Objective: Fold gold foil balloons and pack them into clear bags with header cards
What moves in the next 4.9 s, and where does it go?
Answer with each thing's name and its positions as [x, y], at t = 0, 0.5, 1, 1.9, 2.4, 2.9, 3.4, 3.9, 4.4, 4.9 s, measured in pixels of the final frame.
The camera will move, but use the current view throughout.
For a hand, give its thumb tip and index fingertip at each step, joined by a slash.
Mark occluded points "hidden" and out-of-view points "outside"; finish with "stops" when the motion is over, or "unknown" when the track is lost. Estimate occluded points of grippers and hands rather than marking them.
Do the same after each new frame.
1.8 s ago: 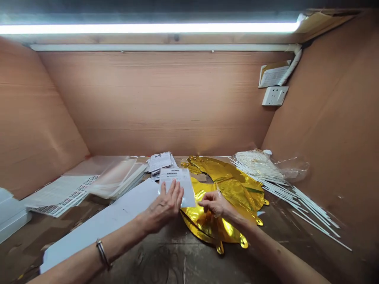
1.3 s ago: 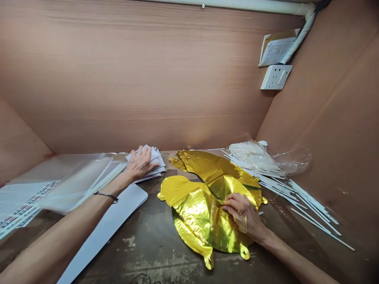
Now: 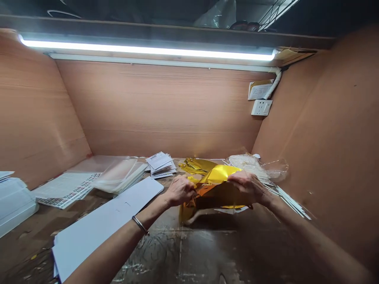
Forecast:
gold foil balloon: [213, 185] [210, 219] [205, 230] [204, 229] [205, 218] [206, 190] [205, 164] [196, 210] [199, 216] [198, 218]
left hand: [196, 192]/[190, 196] [198, 205]/[192, 205] [226, 211]/[220, 197] [225, 217]/[221, 216] [222, 199]/[221, 202] unknown
right hand: [229, 181]/[227, 183] [253, 206]/[254, 202] [279, 211]/[275, 209] unknown

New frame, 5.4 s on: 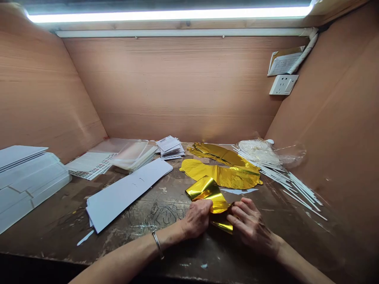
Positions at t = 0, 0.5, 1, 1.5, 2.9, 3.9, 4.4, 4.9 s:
gold foil balloon: [210, 199] [197, 192] [197, 198] [200, 188] [207, 192] [206, 195] [206, 194] [209, 193]
left hand: [209, 210]/[211, 213] [202, 197]/[202, 200] [208, 229]/[206, 203] [205, 209]/[208, 192] [194, 198]/[196, 184] [195, 191]/[197, 190] [202, 210]/[210, 205] [200, 189]/[206, 182]
right hand: [235, 218]/[227, 218] [198, 188]/[198, 189] [194, 191]/[197, 188] [214, 201]/[207, 198] [220, 197]/[220, 200] [217, 208]/[212, 202] [216, 210]/[209, 204] [216, 192]/[213, 193]

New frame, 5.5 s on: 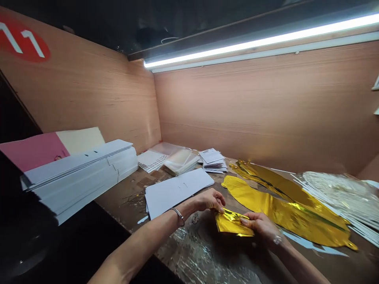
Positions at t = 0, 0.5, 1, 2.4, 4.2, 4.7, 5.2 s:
gold foil balloon: [233, 223] [235, 219] [235, 219] [241, 225] hidden hidden hidden
white printed header card: [178, 190] [178, 190] [181, 188] [229, 219] [242, 216] [239, 201] [236, 188]
left hand: [227, 212]/[227, 208] [194, 201]/[188, 191] [190, 200]/[186, 196] unknown
right hand: [240, 220]/[241, 225] [241, 216]/[240, 223] [242, 217]/[242, 223] [255, 226]/[256, 231] [248, 211]/[247, 218] unknown

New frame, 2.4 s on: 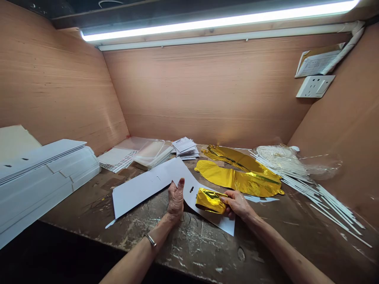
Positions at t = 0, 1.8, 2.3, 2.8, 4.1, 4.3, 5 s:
white printed header card: [198, 199] [207, 193] [205, 181] [203, 171] [227, 228] [222, 216] [220, 207]
clear plastic bag: hidden hidden [155, 151] [156, 144] [201, 189] [201, 187] [202, 180]
right hand: [221, 198]/[222, 202] [214, 188]/[214, 194] unknown

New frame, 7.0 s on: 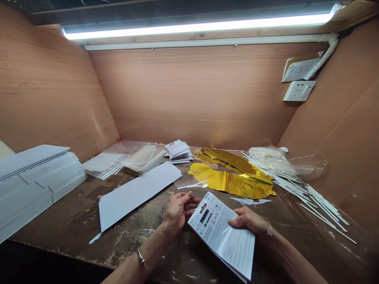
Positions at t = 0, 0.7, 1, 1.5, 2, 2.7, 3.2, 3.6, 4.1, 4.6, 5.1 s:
white printed header card: [224, 234] [222, 230] [222, 232] [215, 216] [206, 198] [213, 210] [213, 207] [214, 205] [214, 195] [212, 195] [214, 188]
clear plastic bag: [195, 197] [186, 196] [188, 197] [210, 205] [206, 193] [213, 205] [213, 204] [214, 204] [216, 200] [213, 200] [215, 190]
left hand: [193, 193]/[192, 197] [195, 211]/[187, 203] [197, 212]/[190, 212] [203, 200]/[204, 195] [199, 188]/[203, 183] [202, 212]/[209, 210] [201, 199]/[206, 194] [202, 209]/[207, 205] [214, 210]/[210, 191] [207, 214]/[216, 203] [211, 198]/[215, 200]
right hand: [230, 225]/[224, 223] [228, 216]/[224, 220] [227, 217]/[222, 220] [226, 210]/[219, 206] [218, 187]/[215, 184] [228, 210]/[222, 206] [224, 208]/[219, 205] [222, 213]/[216, 210] [272, 179]/[272, 178] [282, 177]/[283, 181] [263, 207]/[277, 223]

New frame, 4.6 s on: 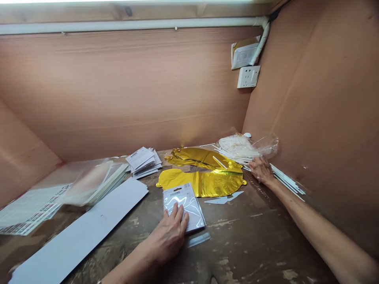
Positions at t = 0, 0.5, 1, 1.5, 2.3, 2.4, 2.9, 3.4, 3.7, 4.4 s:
white printed header card: [184, 208] [181, 205] [179, 209] [178, 214] [182, 215] [182, 215] [178, 223] [167, 237] stops
clear plastic bag: [185, 213] [182, 207] [180, 211] [180, 216] [181, 222] [183, 219] [180, 228] [168, 241] [167, 239] [168, 238]
white plastic straw: hidden [216, 200] [214, 225] [199, 218] hidden hidden hidden hidden hidden hidden
thin adhesive backing strip: [200, 239] hidden hidden hidden [193, 240] [191, 248] hidden hidden hidden hidden
left hand: [179, 235]/[190, 216] [180, 215]/[185, 216] [185, 219]/[187, 219] [189, 226]/[191, 225] [197, 216]/[192, 197] [197, 216]/[193, 198] [195, 224]/[192, 203] [179, 278]/[187, 258] [174, 265]/[183, 265] [172, 252]/[171, 247]
right hand: [249, 164]/[251, 167] [231, 215]/[246, 230] [229, 234]/[249, 257] [202, 218]/[206, 212] [206, 235]/[208, 237] [208, 254]/[210, 258] [233, 220]/[226, 213] [214, 248]/[199, 250] [209, 254]/[199, 256] [196, 236]/[196, 224]

